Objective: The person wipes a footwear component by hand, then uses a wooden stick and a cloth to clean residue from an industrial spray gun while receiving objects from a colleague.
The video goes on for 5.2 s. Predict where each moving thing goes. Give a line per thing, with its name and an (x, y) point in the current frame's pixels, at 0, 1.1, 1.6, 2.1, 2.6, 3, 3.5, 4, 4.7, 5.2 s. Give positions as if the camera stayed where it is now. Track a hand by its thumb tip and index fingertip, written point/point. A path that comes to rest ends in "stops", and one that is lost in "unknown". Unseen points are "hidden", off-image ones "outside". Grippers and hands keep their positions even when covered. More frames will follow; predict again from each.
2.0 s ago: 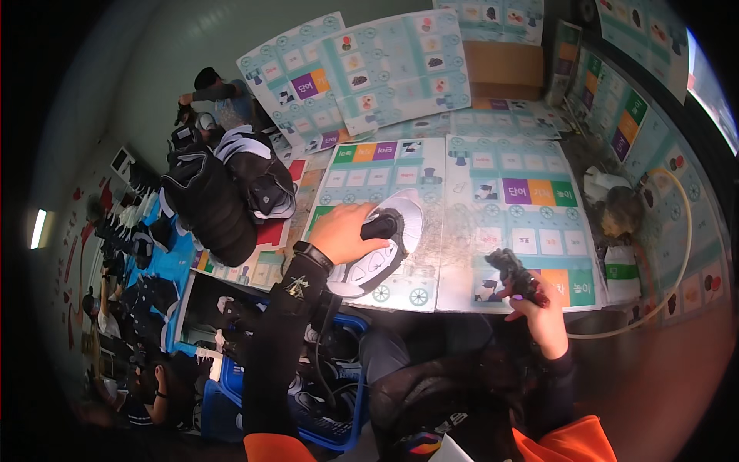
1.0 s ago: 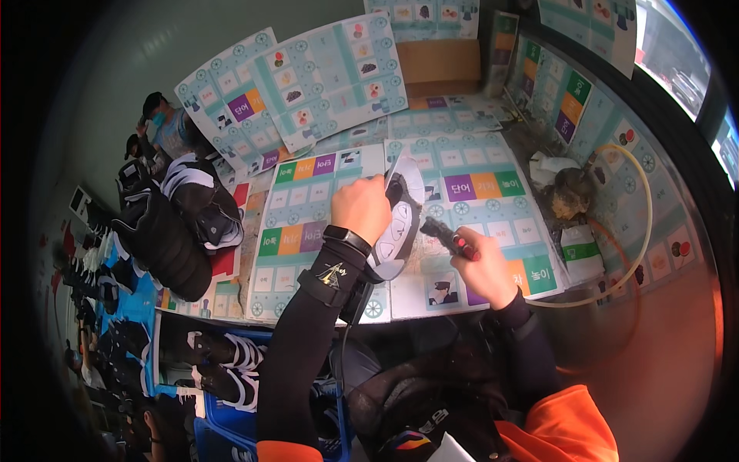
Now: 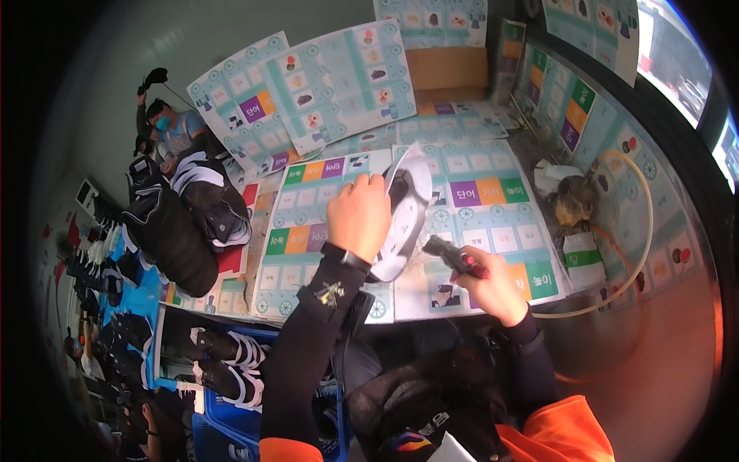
black and white shoe upper: (402, 215) (429, 203) (418, 178) (426, 203) (426, 204) (414, 184) (416, 201) (402, 219) (395, 225) (394, 233)
spray gun with hoses: (454, 256) (459, 248) (468, 236) (459, 241) (452, 248) (472, 231) (460, 238) (454, 236) (451, 248) (448, 250)
left hand: (386, 192)/(375, 193) (412, 187)/(416, 165) (387, 161)/(390, 137) (401, 199)/(411, 168) (407, 186)/(403, 174) (381, 195)/(378, 163) (401, 216)/(400, 180) (391, 230)/(379, 212) (399, 252)/(385, 231) (383, 264)/(369, 247)
right hand: (461, 278)/(459, 268) (468, 260)/(465, 256) (474, 258)/(472, 247) (464, 258)/(462, 253) (465, 261)/(460, 253) (474, 251)/(476, 242) (472, 248)/(469, 243) (460, 250)/(456, 247) (460, 260)/(455, 254) (457, 263)/(454, 255)

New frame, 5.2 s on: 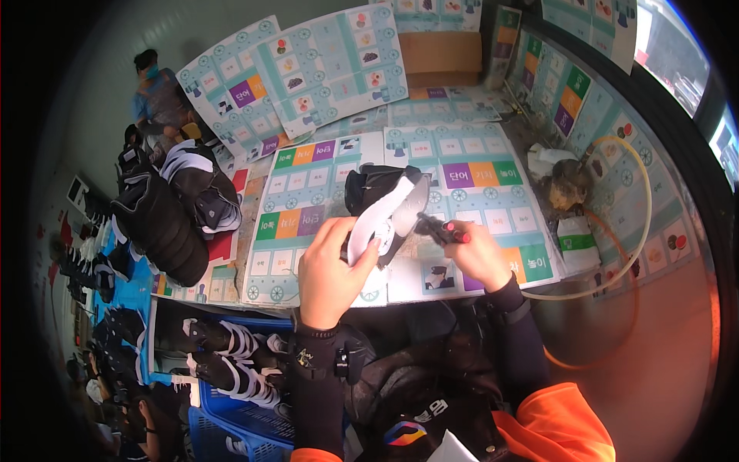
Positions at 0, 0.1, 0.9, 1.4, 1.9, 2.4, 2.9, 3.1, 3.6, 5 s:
black and white shoe upper: (386, 211) (382, 214) (365, 239) (365, 239) (355, 242) (345, 214) (266, 127) (279, 188) (361, 180) (380, 160)
spray gun with hoses: (441, 231) (437, 236) (413, 260) (425, 258) (453, 233) (495, 233) (500, 243) (498, 245) (451, 231) (460, 213)
left hand: (375, 244)/(360, 226) (362, 251)/(349, 236) (331, 274)/(321, 261) (333, 277)/(322, 264) (311, 222)/(307, 203) (321, 168)/(310, 174) (220, 143)/(207, 109) (258, 153)/(260, 136) (414, 180)/(415, 171) (431, 181)/(438, 169)
right hand: (451, 244)/(447, 236) (446, 251)/(440, 243) (430, 279)/(424, 275) (436, 272)/(434, 265) (456, 259)/(446, 248) (495, 261)/(486, 244) (500, 269)/(494, 258) (500, 270)/(494, 260) (456, 248)/(455, 243) (469, 227)/(466, 224)

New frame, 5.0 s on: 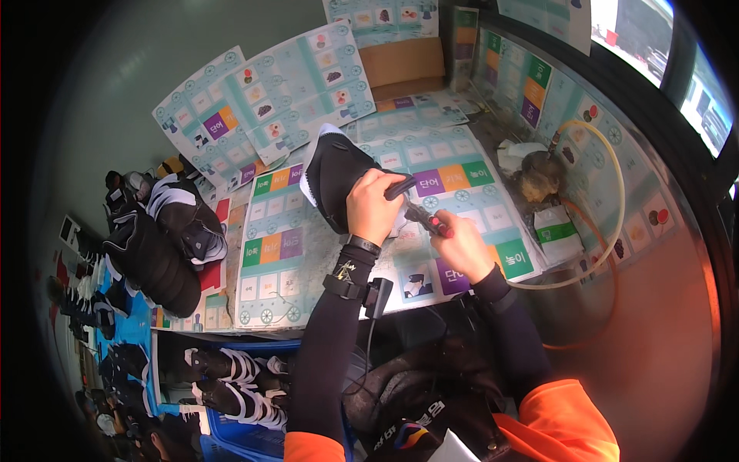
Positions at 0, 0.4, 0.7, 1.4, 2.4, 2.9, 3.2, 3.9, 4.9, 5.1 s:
black and white shoe upper: (344, 180) (331, 193) (330, 219) (326, 232) (327, 261) (317, 257) (305, 262) (252, 277) (238, 294) (238, 294)
spray gun with hoses: (427, 221) (425, 229) (420, 236) (411, 260) (480, 247) stops
clear bottle with cap: hidden hidden hidden hidden hidden hidden (221, 27) (221, 27) (248, 65) (260, 68)
left hand: (396, 193)/(401, 180) (382, 200)/(375, 179) (364, 238)/(353, 212) (363, 262)/(353, 239) (263, 275)/(264, 260) (258, 276)/(260, 265) (248, 279)/(250, 265) (228, 253)/(222, 259) (261, 80)/(254, 84) (265, 82)/(263, 84)
right hand: (438, 234)/(436, 230) (436, 239)/(434, 234) (431, 252)/(427, 248) (428, 278)/(425, 277) (383, 238)/(387, 241) (372, 286)/(369, 254) (400, 270)/(398, 242) (360, 105)/(392, 129) (448, 282)/(451, 270) (446, 281)/(450, 268)

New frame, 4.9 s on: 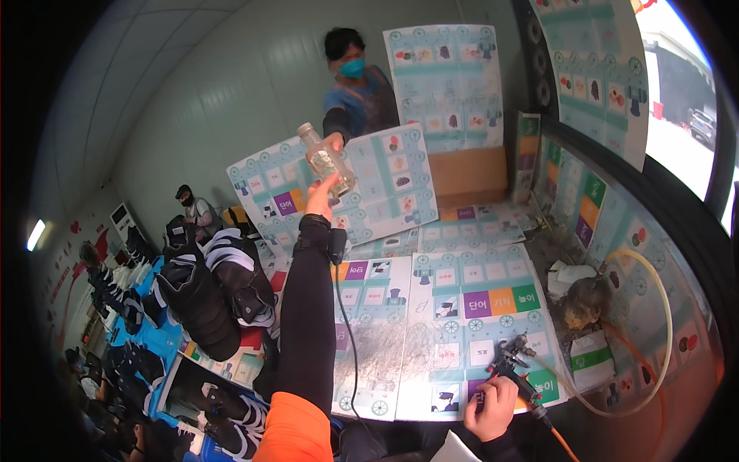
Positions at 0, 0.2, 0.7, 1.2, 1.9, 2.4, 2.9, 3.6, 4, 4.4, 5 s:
black and white shoe upper: (268, 367) (268, 367) (268, 367) (268, 367) (296, 356) (303, 331) (419, 334) (419, 338) (417, 337) (416, 324) (421, 323)
spray gun with hoses: (515, 370) (515, 370) (515, 370) (515, 370) (514, 356) (513, 360) (502, 383) (478, 396) (476, 400) (501, 393) (491, 394)
clear bottle with cap: (327, 161) (338, 166) (442, 236) (463, 243) stops
left hand: (338, 174)/(331, 173) (342, 178)/(339, 176) (454, 253)/(439, 239) (468, 262)/(442, 241) (285, 331)/(265, 336) (283, 303)/(276, 310) (401, 298)/(393, 287) (398, 303)/(388, 289) (398, 302)/(389, 287) (386, 291)/(387, 266) (397, 288)/(406, 268)
right hand: (478, 399)/(483, 390) (477, 398)/(483, 388) (473, 400)/(478, 391) (475, 400)/(482, 390) (515, 375)/(524, 349) (518, 384)/(516, 368) (492, 404)/(494, 389) (476, 415)/(478, 406) (474, 420)/(477, 411) (495, 417)/(491, 402) (486, 416)/(490, 406)

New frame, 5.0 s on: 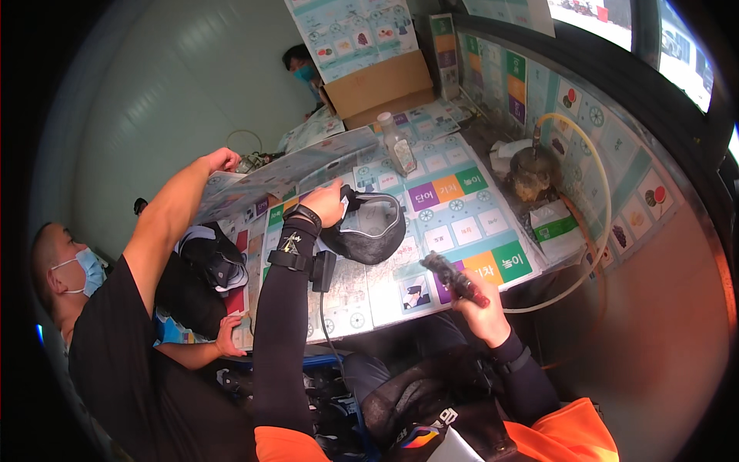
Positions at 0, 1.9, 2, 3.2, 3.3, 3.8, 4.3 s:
black and white shoe upper: (367, 226) (378, 233) stops
spray gun with hoses: (455, 280) (465, 285) (465, 284) (455, 296) (449, 304) (452, 297) (454, 275)
left hand: (340, 202)/(344, 182) (358, 211)/(363, 199) (358, 211)/(363, 199) (361, 213)/(362, 201) (361, 213)/(361, 201) (356, 207)/(359, 196) (353, 208)/(362, 200)
right hand: (458, 304)/(459, 293) (471, 307)/(465, 287) (471, 307)/(465, 287) (461, 318)/(461, 304) (458, 323)/(457, 308) (461, 317)/(460, 304) (459, 301)/(457, 290)

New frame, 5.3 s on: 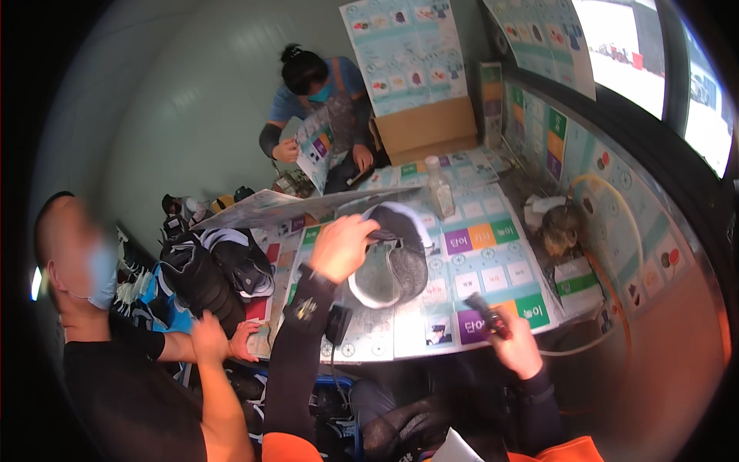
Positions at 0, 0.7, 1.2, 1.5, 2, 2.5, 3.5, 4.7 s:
black and white shoe upper: (390, 255) (314, 373) (291, 364) (278, 349) (267, 328) (257, 347) (250, 401) hidden
spray gun with hoses: (488, 316) (507, 284) (496, 297) stops
wooden stick: (360, 176) (360, 176) (360, 176) (360, 176) (360, 176) (360, 176) (351, 134) (506, 302)
left hand: (371, 241)/(374, 233) (272, 376)/(271, 377) (251, 375)/(256, 376) (239, 363)/(239, 356) (221, 347)/(224, 333) (212, 369)/(215, 355) (227, 424)/(227, 418) (90, 271)/(86, 266)
right hand: (491, 333)/(492, 323) (506, 307)/(510, 281) (481, 321)/(475, 307) (482, 323)/(477, 313) (477, 325)/(476, 316) (349, 209)/(359, 204) (343, 176)/(360, 188) (486, 303)/(497, 317)

